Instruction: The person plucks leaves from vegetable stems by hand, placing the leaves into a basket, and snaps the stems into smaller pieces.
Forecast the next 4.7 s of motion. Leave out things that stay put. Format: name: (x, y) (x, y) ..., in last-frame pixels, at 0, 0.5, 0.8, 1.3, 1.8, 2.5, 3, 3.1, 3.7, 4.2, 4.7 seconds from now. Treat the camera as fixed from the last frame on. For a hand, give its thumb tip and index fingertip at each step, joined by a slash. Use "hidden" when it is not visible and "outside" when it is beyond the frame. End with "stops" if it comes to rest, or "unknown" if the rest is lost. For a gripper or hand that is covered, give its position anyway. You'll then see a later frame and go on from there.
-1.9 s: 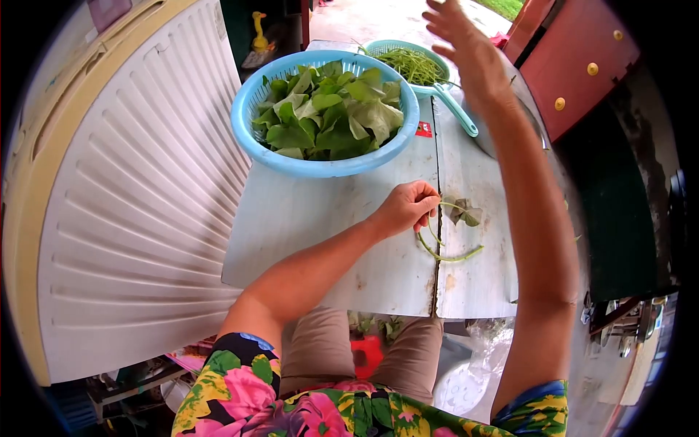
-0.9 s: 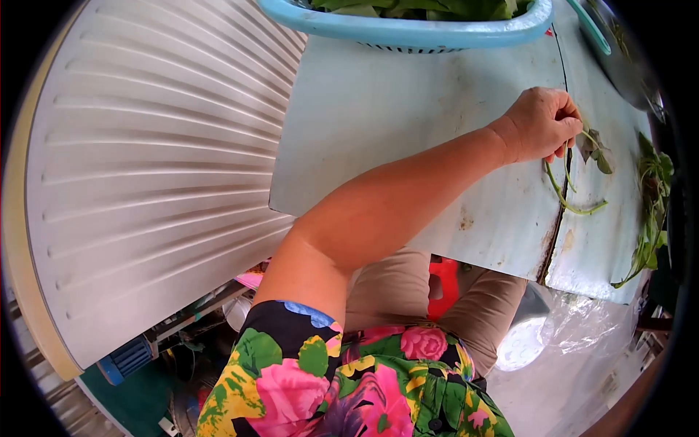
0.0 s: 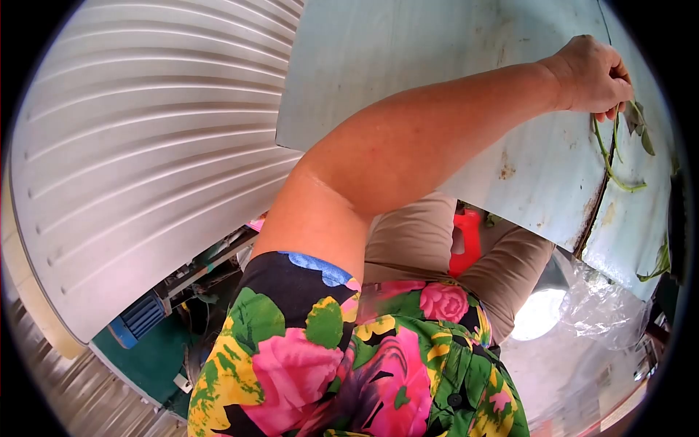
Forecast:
heart-shaped green leaf: (645, 141) (653, 139) (657, 141) (660, 146) hidden hidden (652, 115) (652, 116) (665, 153) (663, 148) hidden
small dark leaf: (633, 118) (640, 116) (648, 118) (652, 126) hidden hidden hidden hidden hidden (655, 127) hidden
left hand: (622, 93)/(621, 102) (634, 97)/(626, 99) (637, 97)/(632, 100) (634, 94)/(631, 98) (627, 60)/(629, 70) (627, 62)/(629, 79) (632, 67)/(634, 87) unknown
right hand: outside (570, 292)/(582, 278) (587, 273)/(607, 264) unknown

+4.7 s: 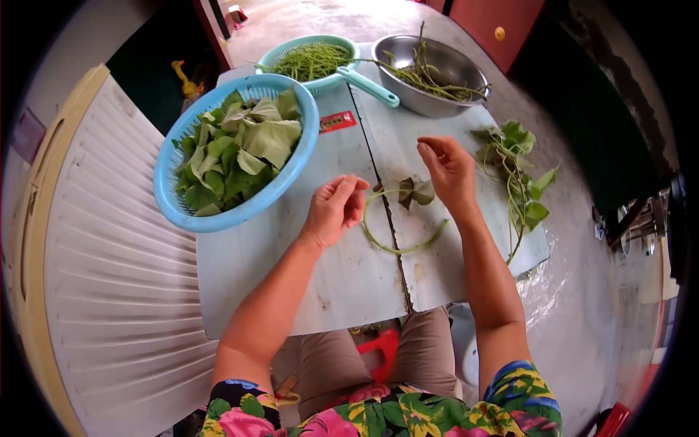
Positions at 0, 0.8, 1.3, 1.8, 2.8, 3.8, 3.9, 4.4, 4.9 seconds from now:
curved green vine stem: (391, 250) (386, 229) (382, 222) (379, 220) (377, 225) (383, 242) stops
heart-shaped green leaf: (423, 193) hidden hidden hidden hidden (425, 227) (422, 228) (400, 167) (401, 196)
thin green leaf stalk: hidden hidden hidden hidden hidden hidden hidden (358, 171) (358, 224)
small dark leaf: (406, 192) hidden hidden (391, 167) (387, 178) hidden hidden (382, 185) (382, 185)
vine tip with tiny leaf: hidden (381, 164) (365, 159) (366, 163) (365, 170) hidden hidden (356, 205) hidden
left hand: (351, 177)/(365, 190) (356, 178)/(365, 181) (365, 189)/(372, 197) (359, 185)/(368, 189) (361, 188)/(366, 196) (368, 187)/(370, 179) (368, 186)/(373, 184) (333, 168)/(338, 169) (361, 184)/(378, 194)
right hand: (423, 147)/(423, 142) (401, 175)/(400, 172) (390, 184)/(387, 175) (387, 193)/(388, 188) (388, 194)/(390, 192) (385, 180)/(384, 195) (381, 185)/(380, 200) (413, 151)/(389, 163) (403, 180)/(392, 179)

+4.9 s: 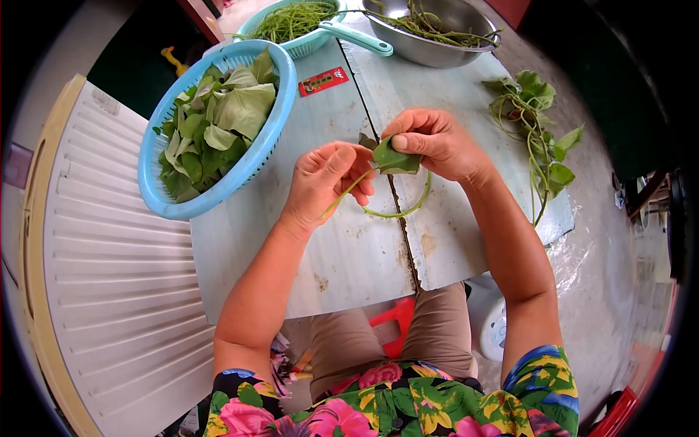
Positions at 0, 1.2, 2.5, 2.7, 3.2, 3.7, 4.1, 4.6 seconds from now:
heart-shaped green leaf: (395, 157) (377, 157) (370, 136) (364, 130) (381, 121) (376, 118) (370, 146) (395, 142)
thin green leaf stalk: (345, 193) hidden (343, 200) (343, 200) (363, 145) stops
left hand: (344, 146)/(369, 156) (369, 162)/(379, 171) (351, 148)/(362, 157) (350, 147)/(361, 156) (354, 150)/(368, 158) (362, 154)/(368, 157) (360, 154)/(362, 153) (356, 153)/(358, 153)
right hand: (398, 137)/(385, 136) (377, 135)/(376, 150) (391, 116)/(387, 158) (384, 129)/(387, 167) (388, 121)/(387, 136) (396, 141)/(381, 126) (384, 145)/(381, 139) (384, 141)/(383, 134)

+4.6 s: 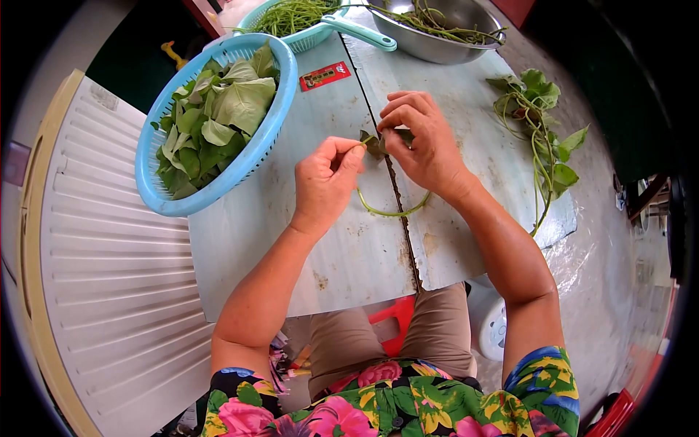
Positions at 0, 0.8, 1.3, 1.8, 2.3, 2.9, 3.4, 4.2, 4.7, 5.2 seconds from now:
curved green vine stem: (379, 213) (379, 213) (379, 213) (379, 213) (379, 213) (377, 213) (376, 186) stops
heart-shaped green leaf: (398, 139) (387, 65) (258, 64) stops
thin green leaf stalk: (364, 142) (327, 130) (325, 125) (346, 105) hidden hidden hidden hidden hidden hidden
small dark leaf: hidden (367, 146) (367, 146) (367, 146) (367, 146) (371, 147) (395, 131) (396, 136) (395, 139) (402, 121)
vine tip with tiny leaf: hidden hidden hidden hidden hidden (346, 168) (363, 121) (352, 123) (364, 123) (366, 126)
left hand: (358, 150)/(361, 150) (326, 131)/(337, 143) (325, 132)/(336, 138) (339, 134)/(347, 140) (331, 130)/(342, 136) (313, 126)/(324, 131) (340, 131)/(351, 138) (347, 141)/(350, 133) (355, 145)/(357, 139) (356, 147)/(356, 142)
right hand: (387, 137)/(386, 131) (392, 41)/(387, 41) (293, 66)/(305, 62) (351, 69)/(354, 78) outside (377, 146)/(363, 134) (392, 118)/(390, 115) (391, 123)/(390, 118) (392, 121)/(392, 120) (399, 93)/(397, 103)

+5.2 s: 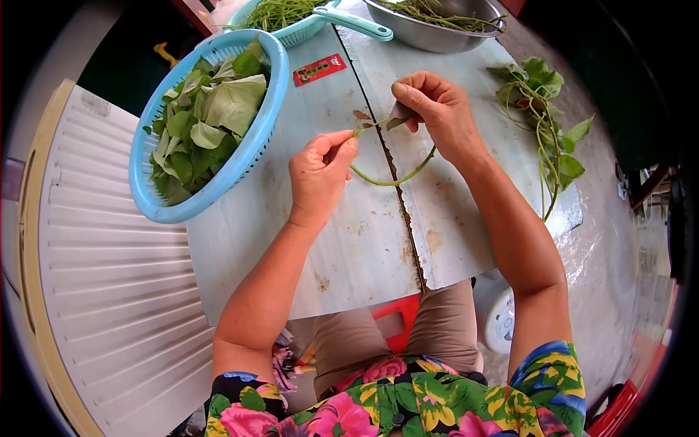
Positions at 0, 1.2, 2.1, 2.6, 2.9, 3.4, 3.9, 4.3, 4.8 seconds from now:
curved green vine stem: (381, 182) (389, 188) (370, 199) (376, 201) (380, 199) (383, 199) stops
vine tip with tiny leaf: (364, 120) (359, 117) (373, 112) (371, 126) (370, 135) (368, 149) (392, 103) (389, 107) (414, 56)
right hand: (398, 85)/(395, 95) (295, 27)/(290, 25) (388, 115)/(385, 105) (380, 132)/(378, 127) (374, 136)/(375, 132) (370, 128)/(370, 134) (417, 78)/(414, 90) (415, 80)/(407, 86) (458, 55)/(453, 54)

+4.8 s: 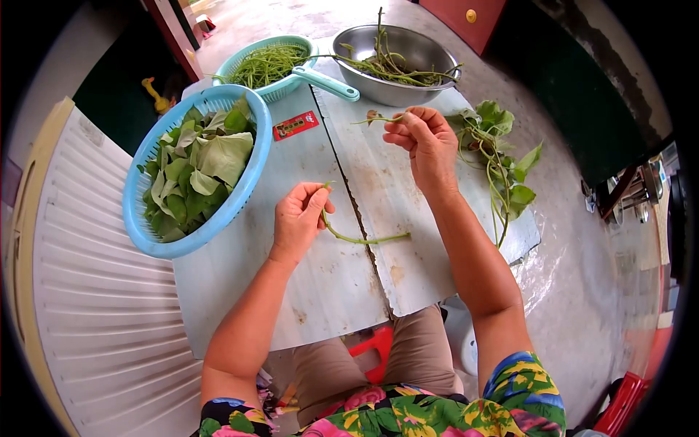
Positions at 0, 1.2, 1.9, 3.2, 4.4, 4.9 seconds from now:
short green stem piece: hidden hidden (335, 175) (359, 150) (330, 189) (337, 180)
right hand: (411, 115)/(407, 113) (348, 160)/(335, 169) (343, 171)/(342, 167) (369, 140)/(361, 143) (342, 189)/(335, 182) (346, 166)/(339, 176)

